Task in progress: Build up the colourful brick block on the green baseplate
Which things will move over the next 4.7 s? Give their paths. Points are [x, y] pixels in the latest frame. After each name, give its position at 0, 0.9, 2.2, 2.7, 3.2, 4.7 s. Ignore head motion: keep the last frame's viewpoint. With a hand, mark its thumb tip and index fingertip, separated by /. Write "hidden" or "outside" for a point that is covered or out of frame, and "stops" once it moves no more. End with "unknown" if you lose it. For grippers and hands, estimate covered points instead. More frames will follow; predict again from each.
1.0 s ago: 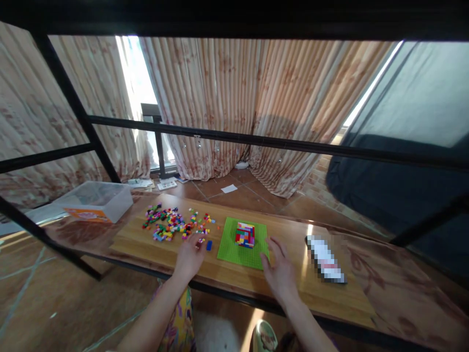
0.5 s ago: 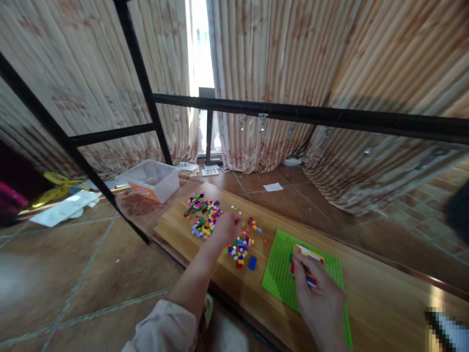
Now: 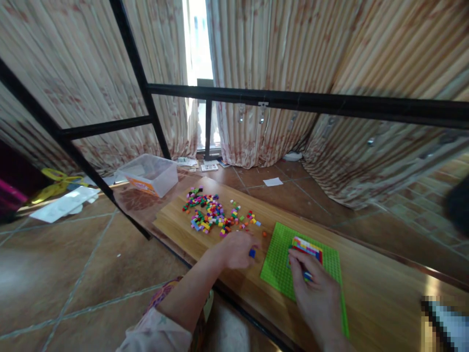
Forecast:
blue brick: [253, 253] [300, 251] [327, 255] [339, 250] [339, 250] [328, 253]
left hand: [251, 260]/[257, 255] [295, 260]/[311, 253] [292, 256]/[299, 245] [292, 255]/[297, 241] [290, 276]/[307, 247] [287, 277]/[302, 243]
right hand: [292, 260]/[287, 255] [296, 254]/[293, 247] [327, 259]/[323, 250] [338, 252]/[332, 249] [342, 254]/[334, 250] [330, 257]/[324, 252]

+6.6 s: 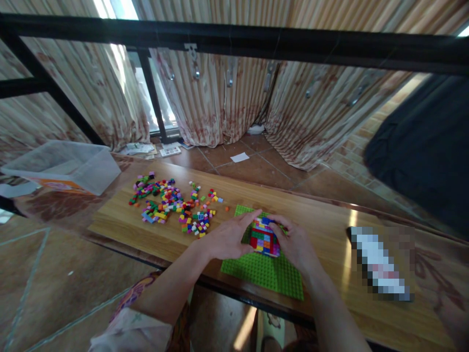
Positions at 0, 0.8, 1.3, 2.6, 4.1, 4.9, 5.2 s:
blue brick: [266, 221] [257, 219] [261, 220] [259, 219] [255, 217] stops
small black brick: hidden hidden hidden hidden [195, 202] [256, 221] [257, 221]
left hand: [253, 250]/[262, 212] [252, 252]/[258, 208] [252, 250]/[257, 209] [257, 249]/[258, 208] [194, 206]/[198, 209] [258, 222]/[256, 221] [259, 224]/[256, 224]
right hand: [272, 223]/[265, 218] [260, 221]/[254, 216] [265, 223]/[259, 218] [263, 223]/[257, 217] [254, 235]/[257, 215] [256, 227]/[252, 217] [256, 226]/[254, 220]

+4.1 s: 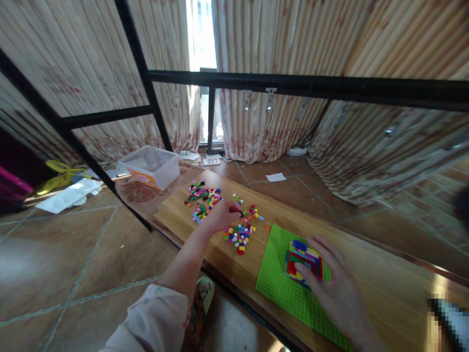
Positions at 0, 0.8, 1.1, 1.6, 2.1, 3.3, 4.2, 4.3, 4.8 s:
small black brick: [241, 213] [308, 249] [309, 249] [321, 249] [322, 246] [314, 248] [311, 247] stops
small black brick: hidden hidden hidden [299, 240] [290, 237] [291, 244] stops
left hand: [240, 216]/[242, 219] [313, 251]/[307, 249] [315, 253]/[308, 252] [307, 244]/[303, 243] [292, 241]/[295, 240] [292, 252]/[299, 246] stops
right hand: [302, 263]/[306, 242] [307, 255]/[303, 243] [308, 254]/[304, 247] [321, 253]/[315, 243] [325, 250]/[318, 246] [313, 250]/[308, 250] [316, 246]/[306, 242] [314, 246]/[305, 243] [312, 246]/[304, 244]

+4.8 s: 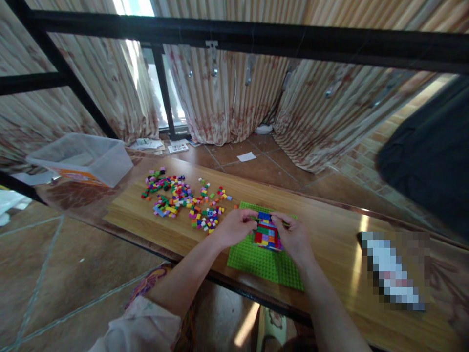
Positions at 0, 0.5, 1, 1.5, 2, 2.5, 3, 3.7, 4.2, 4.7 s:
small black brick: [256, 219] [254, 216] [260, 217] [287, 216] [274, 219] [271, 219] [273, 219] [272, 219] hidden hidden
left hand: [256, 226]/[263, 219] [253, 222]/[259, 214] [263, 229]/[269, 216] [245, 213]/[251, 213] [236, 216]/[241, 216] [264, 224]/[271, 210] [267, 222]/[278, 208] [266, 222]/[272, 202] [267, 221]/[272, 202] [273, 215]/[272, 205]
right hand: [272, 216]/[267, 215] [280, 214]/[273, 211] [263, 224]/[259, 221] [289, 217]/[286, 211] [278, 219]/[275, 219] [276, 220]/[272, 222] [279, 220]/[274, 219] [274, 218]/[269, 218] [280, 215]/[271, 214] [282, 217]/[272, 218]

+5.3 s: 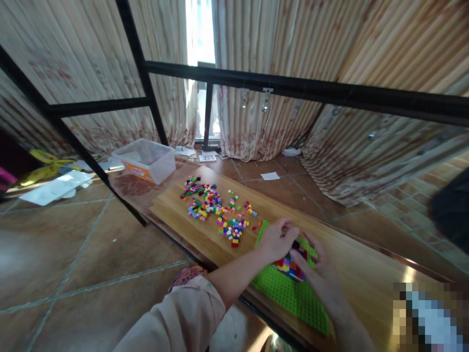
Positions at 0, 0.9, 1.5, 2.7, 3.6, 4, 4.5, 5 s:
small light blue brick: hidden [255, 214] [255, 214] [255, 214] [255, 214] [255, 214] [255, 214] [275, 223]
left hand: [296, 230]/[294, 220] [191, 209]/[200, 206] [204, 222]/[200, 209] [233, 212]/[231, 204] [230, 194]/[228, 193] [243, 193]/[240, 193] [240, 207]/[242, 210] [254, 213]/[256, 215]
right hand: [294, 252]/[302, 234] [288, 258]/[304, 233] [287, 255]/[301, 234] [288, 256]/[298, 236] [287, 256]/[294, 240] stops

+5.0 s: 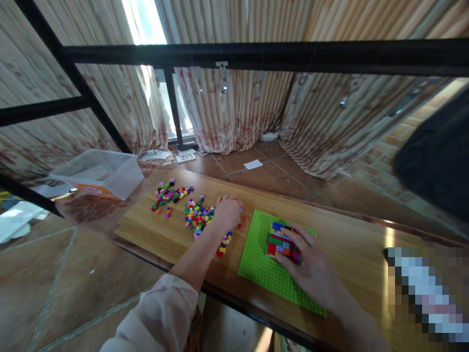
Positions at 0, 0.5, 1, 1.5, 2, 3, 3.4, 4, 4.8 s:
small light blue brick: [260, 218] [296, 228] [304, 233] [303, 233] [302, 233] [287, 234] [289, 234] [293, 232] hidden
small dark red brick: [239, 226] [239, 226] [239, 226] [239, 226] [239, 226] [239, 226] [239, 226] [257, 228] [290, 231]
left hand: [237, 211]/[241, 212] [294, 230]/[298, 227] [297, 236]/[304, 231] [300, 235]/[300, 226] [294, 230]/[295, 217] [279, 233]/[295, 228] [282, 237]/[292, 235] [244, 215]/[247, 218] [296, 231]/[288, 234]
right hand: [278, 253]/[281, 231] [309, 232]/[302, 225] [305, 236]/[302, 228] [302, 236]/[296, 230] [304, 237]/[299, 230] [292, 233]/[289, 228] [292, 233]/[289, 228] [304, 231]/[302, 227] [293, 237]/[289, 229]

